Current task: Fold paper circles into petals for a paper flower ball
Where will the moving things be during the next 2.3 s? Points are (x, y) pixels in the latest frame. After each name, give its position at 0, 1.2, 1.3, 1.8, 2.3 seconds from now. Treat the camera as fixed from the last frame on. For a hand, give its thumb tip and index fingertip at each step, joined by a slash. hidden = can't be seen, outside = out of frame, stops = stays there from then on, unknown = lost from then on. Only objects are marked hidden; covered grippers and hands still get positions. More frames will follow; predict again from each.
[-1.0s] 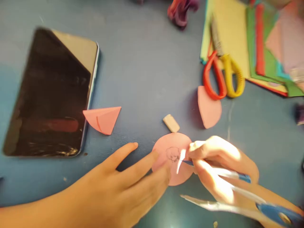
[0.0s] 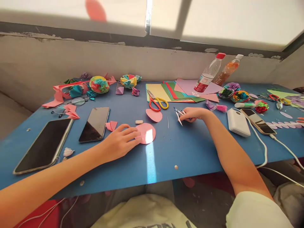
creased pink paper circle: (154, 115) (141, 130) (140, 135) stops
pink paper circle with pencil sketch: (145, 134) (138, 118) stops
left hand: (134, 141)/(142, 142) (129, 129)/(135, 125) (130, 136)/(136, 132) (130, 149)/(141, 140) (128, 143)/(137, 135)
right hand: (178, 123)/(185, 120) (150, 133)/(149, 133) (148, 138)/(147, 139) (147, 133)/(147, 135) (144, 139)/(140, 135)

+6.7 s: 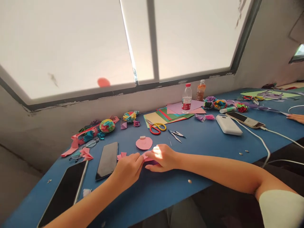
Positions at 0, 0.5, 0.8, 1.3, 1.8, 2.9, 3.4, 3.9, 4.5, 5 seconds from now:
creased pink paper circle: (148, 157) (146, 155) (146, 155) (142, 154) (148, 160) (151, 158) (152, 159) (150, 161) (148, 160) (150, 167)
left hand: (141, 160)/(141, 164) (144, 163)/(146, 161) (145, 155)/(148, 160) (142, 158)/(144, 168) (146, 166)/(149, 173) (148, 163)/(147, 173) (147, 166)/(148, 174) (146, 165)/(147, 171) (143, 166)/(141, 176) (144, 170)/(146, 173)
right hand: (146, 168)/(147, 157) (154, 156)/(148, 159) (154, 157)/(145, 159) (148, 164)/(146, 153) (148, 158)/(145, 147) (149, 154)/(153, 157) (151, 169)/(149, 164) (151, 164)/(151, 164) (151, 165)/(151, 166) (152, 166)/(149, 168)

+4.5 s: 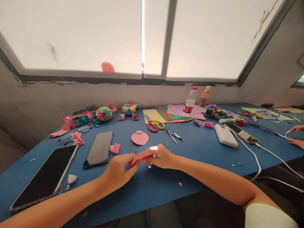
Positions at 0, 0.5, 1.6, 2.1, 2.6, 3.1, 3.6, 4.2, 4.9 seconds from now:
creased pink paper circle: (142, 156) (142, 163) (140, 149) (138, 146) (135, 142) (135, 143) (135, 144) (138, 147) (139, 153)
left hand: (136, 162)/(132, 171) (136, 165)/(137, 169) (138, 155)/(138, 161) (135, 148)/(133, 156) (130, 145)/(132, 153) (132, 147)/(133, 153) (134, 146)/(133, 155) (138, 148)/(137, 148) (133, 149)/(135, 144)
right hand: (144, 161)/(144, 163) (146, 163)/(142, 164) (145, 154)/(151, 158) (148, 142)/(149, 151) (144, 144)/(144, 138) (144, 138)/(148, 146) (140, 146)/(147, 149) (142, 142)/(142, 148) (147, 154)/(145, 160)

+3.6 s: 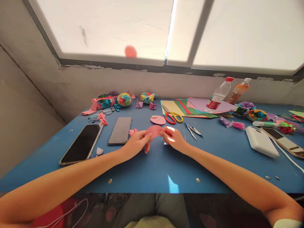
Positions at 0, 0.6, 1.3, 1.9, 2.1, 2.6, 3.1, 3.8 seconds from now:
creased pink paper circle: (154, 132) (157, 135) (158, 141) (156, 139) (156, 138) (157, 138) (158, 138) (159, 139)
left hand: (154, 133)/(152, 141) (158, 136)/(155, 135) (152, 135)/(154, 131) (152, 147)/(156, 147) (152, 148)/(161, 144) (153, 147)/(158, 145) (154, 151)/(159, 146) (156, 155)/(159, 145)
right hand: (160, 134)/(165, 138) (162, 131)/(161, 137) (166, 143)/(162, 148) (163, 144)/(163, 147) (162, 141)/(162, 145) (162, 144)/(160, 144) (163, 145)/(159, 145) (163, 147)/(162, 143)

